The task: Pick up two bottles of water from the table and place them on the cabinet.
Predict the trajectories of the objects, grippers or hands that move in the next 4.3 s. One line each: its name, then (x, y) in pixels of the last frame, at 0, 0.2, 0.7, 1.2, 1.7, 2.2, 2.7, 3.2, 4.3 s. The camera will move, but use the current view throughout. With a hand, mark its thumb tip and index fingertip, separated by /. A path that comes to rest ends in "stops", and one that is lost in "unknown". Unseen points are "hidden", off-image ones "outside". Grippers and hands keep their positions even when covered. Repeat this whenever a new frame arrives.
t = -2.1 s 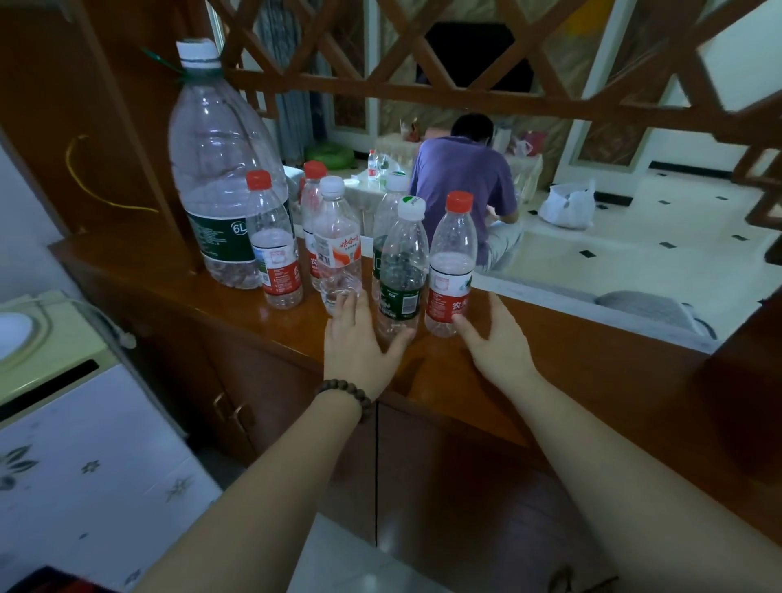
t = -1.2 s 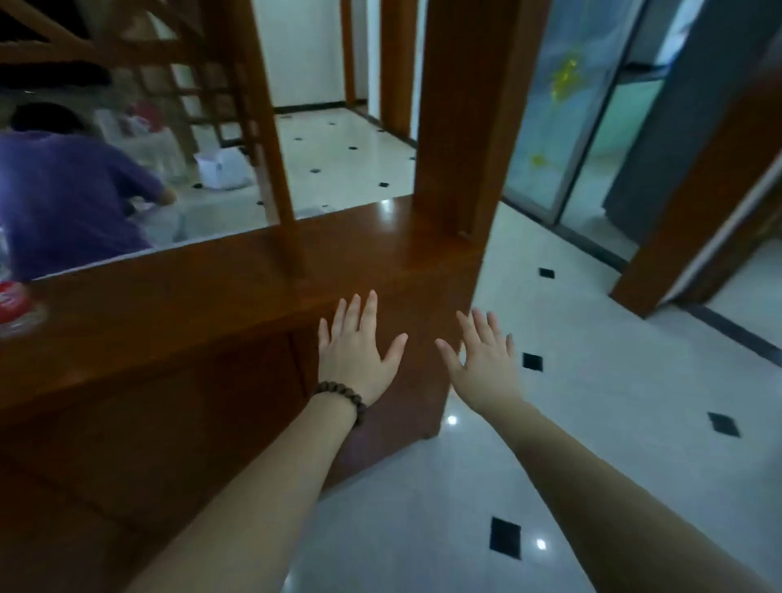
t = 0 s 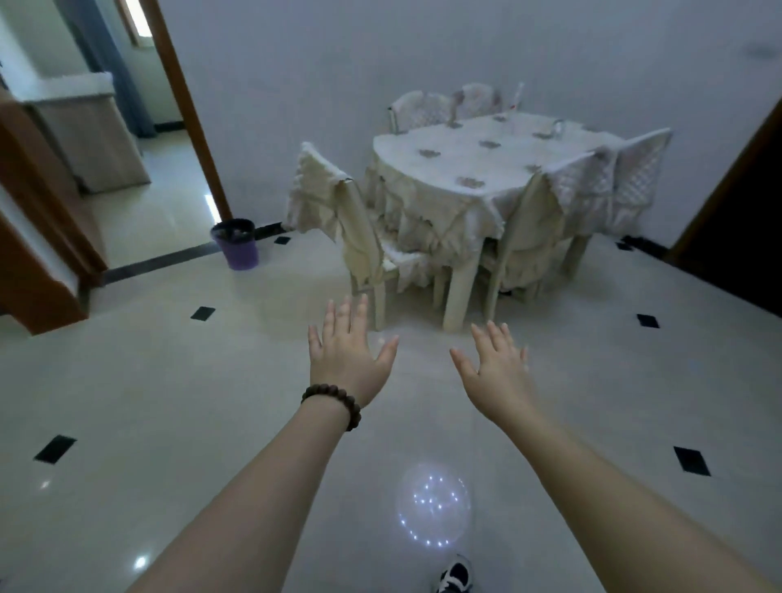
left hand: (392, 330)/(360, 291) (478, 300)/(450, 263) (633, 245)/(609, 215) (665, 216)/(646, 193) (658, 160)/(641, 145) (666, 139)/(649, 128) (636, 120)/(618, 111) (582, 113)/(566, 107) (523, 110)/(508, 106)
right hand: (454, 345)/(474, 321) (536, 323)/(556, 304) (690, 277)/(707, 272) (712, 240)/(727, 237) (702, 180)/(713, 179) (699, 150)/(705, 149) (666, 121)/(665, 120) (606, 114)/(604, 110) (547, 125)/(543, 115)

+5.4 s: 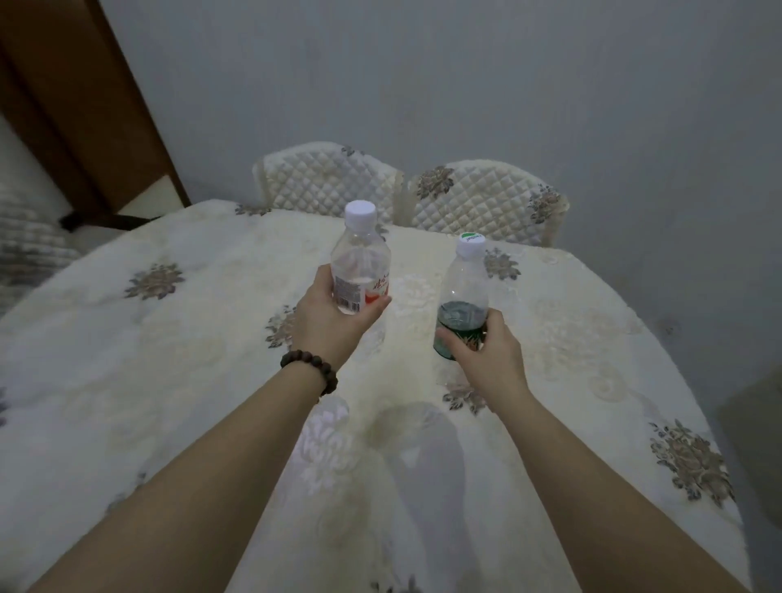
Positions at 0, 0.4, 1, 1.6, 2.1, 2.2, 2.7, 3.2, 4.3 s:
clear bottle with white cap and white-orange label: (360, 278) (61, 340) hidden hidden hidden hidden hidden hidden hidden
green-label bottle with picture and white cap: (463, 312) (242, 346) hidden hidden hidden hidden hidden hidden hidden
left hand: (386, 296)/(355, 275) (109, 354)/(45, 333) unknown
right hand: (439, 329)/(464, 318) (221, 373)/(262, 344) unknown

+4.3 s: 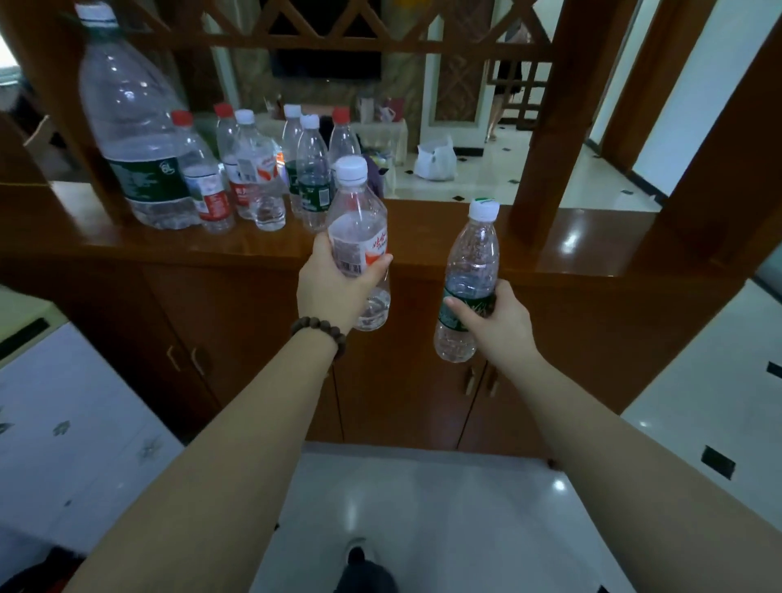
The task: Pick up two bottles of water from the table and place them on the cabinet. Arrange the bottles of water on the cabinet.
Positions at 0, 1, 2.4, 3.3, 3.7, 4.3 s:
clear bottle with white cap and white-orange label: (359, 246) (411, 177) (409, 191) stops
green-label bottle with picture and white cap: (468, 286) (455, 179) stops
left hand: (391, 255)/(352, 232) (432, 176)/(404, 168) (246, 198)/(213, 191) (204, 158)/(161, 134) (209, 167)/(175, 145) (216, 162)/(172, 146)
right hand: (448, 296)/(474, 282) (437, 193)/(462, 188) (309, 198)/(315, 178) (219, 117)/(203, 97) (211, 122)/(200, 112) (202, 122)/(185, 104)

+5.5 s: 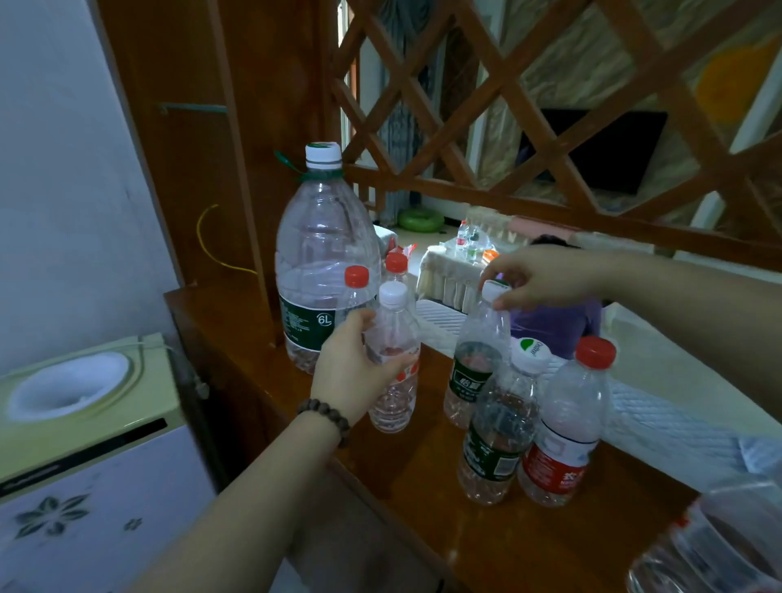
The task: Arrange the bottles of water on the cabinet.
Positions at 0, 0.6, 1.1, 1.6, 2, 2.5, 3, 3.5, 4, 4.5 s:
green-label bottle with white cap: (478, 357) (425, 339) (423, 341) (430, 297) stops
green-label bottle with white cap: (501, 424) (501, 424) (501, 424) (501, 424) (507, 424) (448, 391) (420, 384) (423, 384) (422, 380) (430, 381)
red-cap bottle with red-white label: (566, 425) (566, 425) (566, 425) (566, 425) (577, 433) (546, 392) (467, 362) stops
left hand: (414, 353)/(374, 309) (400, 354)/(359, 307) (405, 350)/(363, 311) (426, 341)/(364, 298) (556, 447)/(487, 346) (485, 411)/(429, 349) (446, 398)/(400, 352) (449, 405)/(366, 344) (456, 419)/(354, 359) (470, 421)/(359, 360)
right hand: (489, 303)/(480, 284) (428, 286)/(427, 271) (421, 296)/(415, 272) (441, 285)/(433, 242) (601, 374)/(549, 294) (560, 335)/(563, 320) (472, 308)/(468, 290) (461, 320)/(456, 292) (458, 319)/(455, 297) (459, 324)/(452, 291)

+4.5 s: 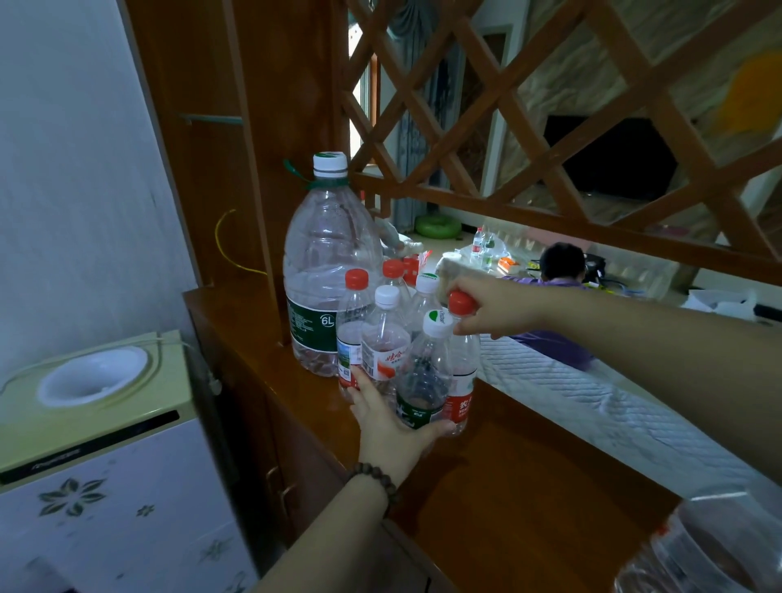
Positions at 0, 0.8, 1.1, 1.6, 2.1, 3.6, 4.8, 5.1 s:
clear bottle with white cap and white-orange label: (703, 548) (703, 548) (703, 548) (649, 508) (470, 433) (459, 403) (455, 415) (455, 415)
green-label bottle with picture and white cap: outside outside outside outside (557, 431) (504, 388) stops
red-cap bottle with red-white label: (458, 364) (460, 331) stops
left hand: (460, 423)/(357, 360) (608, 486)/(548, 387) outside/(706, 456) (737, 560)/(637, 460) (516, 446)/(448, 390) (490, 438)/(388, 405) (357, 351)/(347, 322) (359, 353)/(345, 329)
right hand: (452, 328)/(447, 296) (671, 398)/(653, 327) outside outside (558, 400)/(567, 346) (480, 431)/(492, 383) (374, 306)/(377, 285) (372, 309)/(373, 280)

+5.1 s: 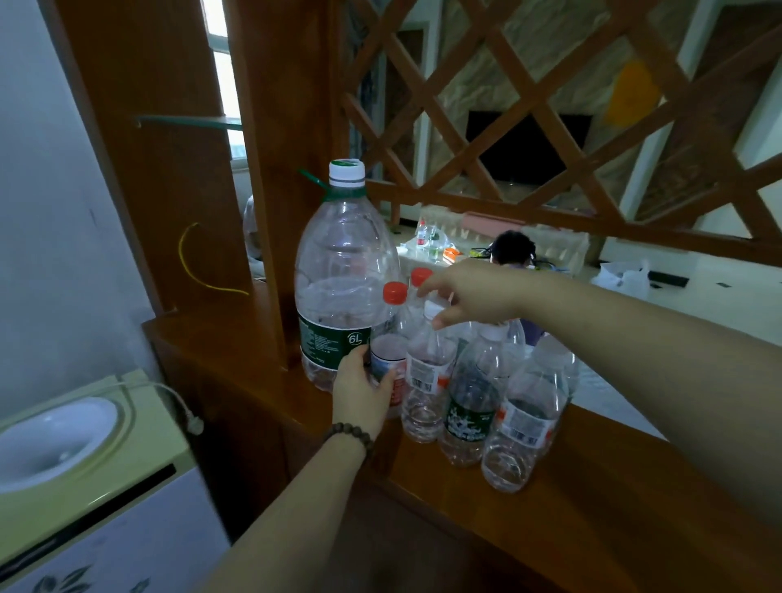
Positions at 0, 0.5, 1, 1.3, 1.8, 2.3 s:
clear bottle with white cap and white-orange label: (527, 418) (527, 418) (531, 420) (528, 413) (537, 422) (549, 442)
left hand: (397, 368)/(374, 345) (457, 436)/(437, 411) (505, 470)/(478, 443) (533, 473)/(503, 442) (492, 466)/(465, 438) (462, 443)/(411, 377)
right hand: (427, 324)/(414, 293) (482, 344)/(463, 321) (545, 370)/(526, 331) (548, 365)/(523, 335) (549, 370)/(532, 336) (530, 489)/(563, 407)

